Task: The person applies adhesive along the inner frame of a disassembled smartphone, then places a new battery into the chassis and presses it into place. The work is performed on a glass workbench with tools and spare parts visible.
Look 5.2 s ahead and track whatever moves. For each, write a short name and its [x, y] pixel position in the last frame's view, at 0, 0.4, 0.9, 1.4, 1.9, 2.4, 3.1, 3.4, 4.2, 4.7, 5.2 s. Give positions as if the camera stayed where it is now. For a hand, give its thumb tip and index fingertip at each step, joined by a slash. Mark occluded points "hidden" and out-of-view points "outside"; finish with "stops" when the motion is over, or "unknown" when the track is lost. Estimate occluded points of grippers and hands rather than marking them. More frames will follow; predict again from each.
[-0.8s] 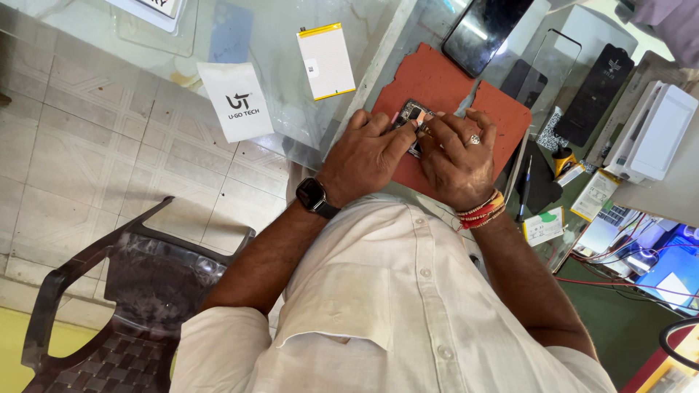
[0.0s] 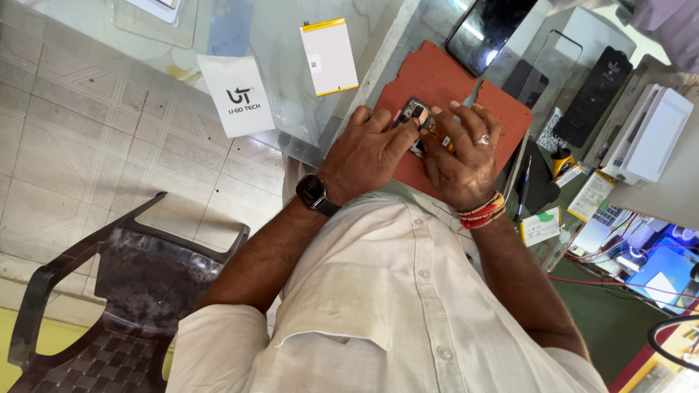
right hand: [424, 144]/[422, 132] [427, 149]/[423, 135] [431, 134]/[435, 130] [433, 132]/[435, 126] [431, 133]/[439, 133] [433, 134]/[431, 128] [437, 132]/[447, 130] [436, 129]/[446, 124] [433, 132]/[434, 128] stops

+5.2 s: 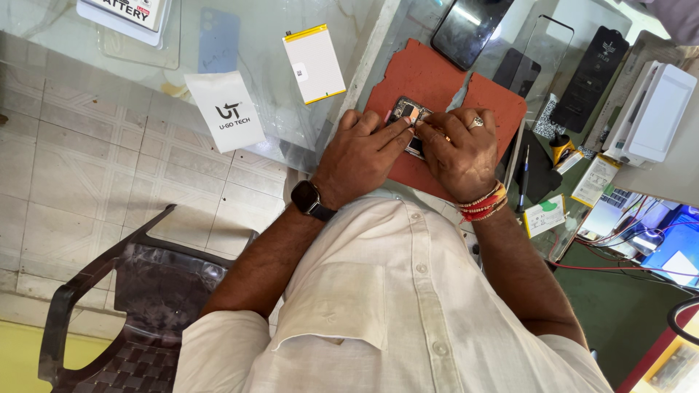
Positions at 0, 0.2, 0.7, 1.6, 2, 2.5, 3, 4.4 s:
left hand: [401, 144]/[408, 130] [401, 144]/[408, 130] [400, 144]/[407, 131] [398, 143]/[400, 140] [400, 146]/[408, 133] [413, 152]/[429, 134] [410, 164]/[442, 154] [417, 160]/[432, 128]
right hand: [422, 133]/[420, 125] [422, 132]/[420, 124] [424, 136]/[420, 122] [421, 132]/[419, 119] [427, 143]/[421, 127] [474, 183]/[475, 172] [429, 182]/[452, 170] [448, 148]/[454, 150]

